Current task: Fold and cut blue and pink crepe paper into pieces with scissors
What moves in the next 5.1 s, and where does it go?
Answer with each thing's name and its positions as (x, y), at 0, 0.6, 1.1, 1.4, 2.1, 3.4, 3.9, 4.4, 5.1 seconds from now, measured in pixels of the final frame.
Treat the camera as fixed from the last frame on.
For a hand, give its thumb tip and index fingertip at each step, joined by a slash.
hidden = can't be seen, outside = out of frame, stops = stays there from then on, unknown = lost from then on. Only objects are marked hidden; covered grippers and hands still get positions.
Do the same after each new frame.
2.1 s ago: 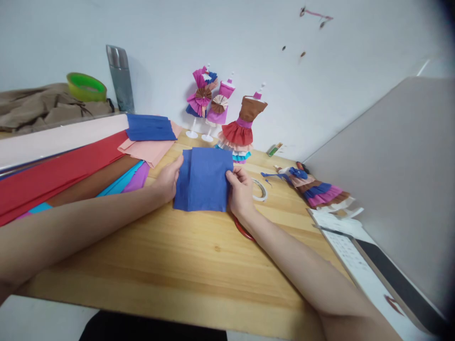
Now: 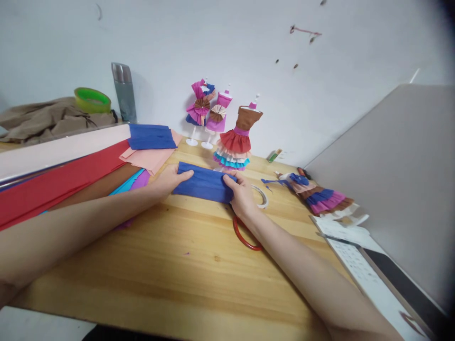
blue crepe paper sheet: (203, 184) (198, 187) (204, 180) (184, 198) (182, 212) (185, 207) (183, 198) (187, 181) (184, 186)
left hand: (198, 171)/(197, 172) (195, 167)/(194, 168) (190, 164)/(191, 164) (160, 191)/(170, 195) (169, 197)/(171, 197) (169, 188)/(170, 191) (167, 180)/(169, 177) (163, 175)/(164, 173) (163, 175)/(161, 178)
right hand: (222, 176)/(224, 174) (218, 181)/(222, 178) (226, 181)/(225, 182) (210, 210)/(207, 214) (198, 209)/(197, 205) (210, 192)/(208, 194) (207, 187)/(209, 188) (209, 188)/(212, 186) (209, 189)/(213, 187)

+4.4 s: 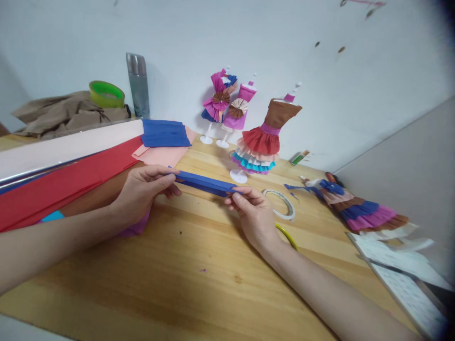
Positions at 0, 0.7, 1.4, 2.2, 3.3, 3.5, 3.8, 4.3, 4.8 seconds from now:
blue crepe paper sheet: (204, 185) (201, 190) (200, 193) (199, 192) (203, 195) stops
left hand: (178, 177)/(179, 175) (178, 178)/(175, 181) (180, 182)/(174, 180) (179, 181)/(179, 173) (186, 192)/(175, 186) (186, 193)/(181, 186) (186, 192)/(182, 188) (184, 187)/(177, 185) (186, 187)/(177, 185)

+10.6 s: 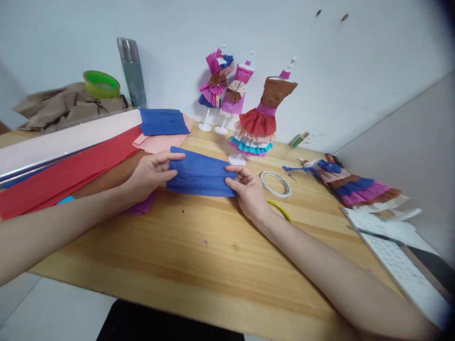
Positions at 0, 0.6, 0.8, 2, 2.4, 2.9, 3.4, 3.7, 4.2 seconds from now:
blue crepe paper sheet: (201, 174) (204, 185) (205, 188) (202, 189) (200, 181) (201, 184) (198, 188) (191, 206) (192, 178)
left hand: (181, 173)/(186, 159) (192, 198)/(195, 173) (191, 193)/(194, 186) (191, 185)/(187, 183) (189, 185)/(186, 181) (185, 182)/(187, 181) (189, 177)/(186, 177) (192, 191)/(194, 186) (188, 173)/(188, 175)
right hand: (224, 180)/(228, 170) (222, 184)/(225, 175) (221, 186)/(223, 177) (231, 172)/(233, 177) (225, 177)/(230, 180) (224, 177)/(223, 179) (223, 180)/(221, 184) (214, 192)/(213, 194) (219, 193)/(207, 184)

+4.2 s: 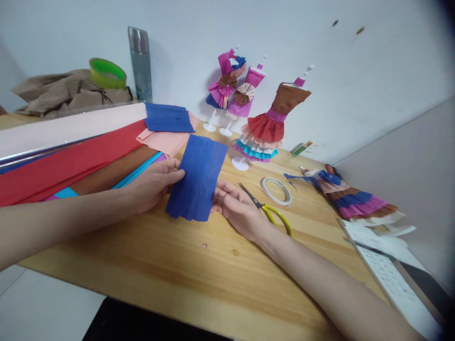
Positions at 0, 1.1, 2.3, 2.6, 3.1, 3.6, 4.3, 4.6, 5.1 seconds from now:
blue crepe paper sheet: (197, 178) (213, 208) (204, 189) (192, 197) (186, 205) (194, 215) (197, 217) (196, 211) (197, 212)
left hand: (194, 172)/(192, 175) (204, 200)/(216, 189) (190, 173)/(197, 169) (193, 181)/(200, 182) (195, 186)/(201, 188) (202, 198)/(212, 194) (208, 208)/(213, 199) (204, 204)/(210, 202) (203, 199)/(208, 195)
right hand: (225, 196)/(211, 186) (218, 206)/(212, 199) (224, 196)/(216, 182) (216, 207)/(200, 192) (216, 193)/(211, 195) (209, 198)/(208, 192) (209, 201)/(211, 208) (212, 197)/(217, 206) (209, 199)/(217, 203)

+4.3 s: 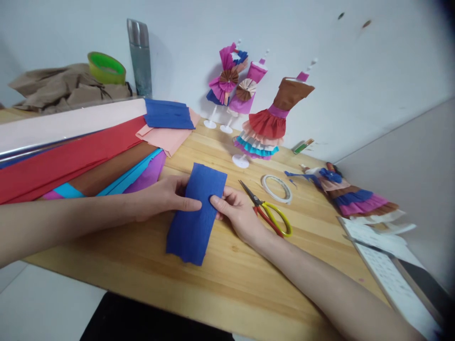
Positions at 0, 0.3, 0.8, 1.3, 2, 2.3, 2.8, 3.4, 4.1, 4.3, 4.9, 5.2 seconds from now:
blue crepe paper sheet: (196, 213) (195, 208) (197, 209) (195, 203) (198, 207) (199, 214) (198, 213) (197, 207) (199, 200) (200, 197) (200, 195) (195, 193)
left hand: (208, 205)/(213, 196) (204, 200)/(210, 198) (203, 195)/(208, 192) (202, 187)/(200, 188) (197, 181)/(201, 178) (192, 184)/(197, 179) (196, 187)/(195, 189) (200, 194)/(195, 191) (203, 194)/(203, 189) (200, 192)/(199, 188) (197, 189)/(192, 189) (193, 182)/(195, 178)
right hand: (209, 197)/(211, 205) (212, 194)/(217, 202) (209, 196)/(217, 200) (213, 190)/(217, 194) (221, 191)/(221, 187) (221, 194)/(223, 187) (216, 195)/(220, 194) (215, 195)/(213, 185) (208, 198)/(211, 201) (208, 195)/(214, 200) (211, 192)/(216, 196) (215, 195)/(212, 191)

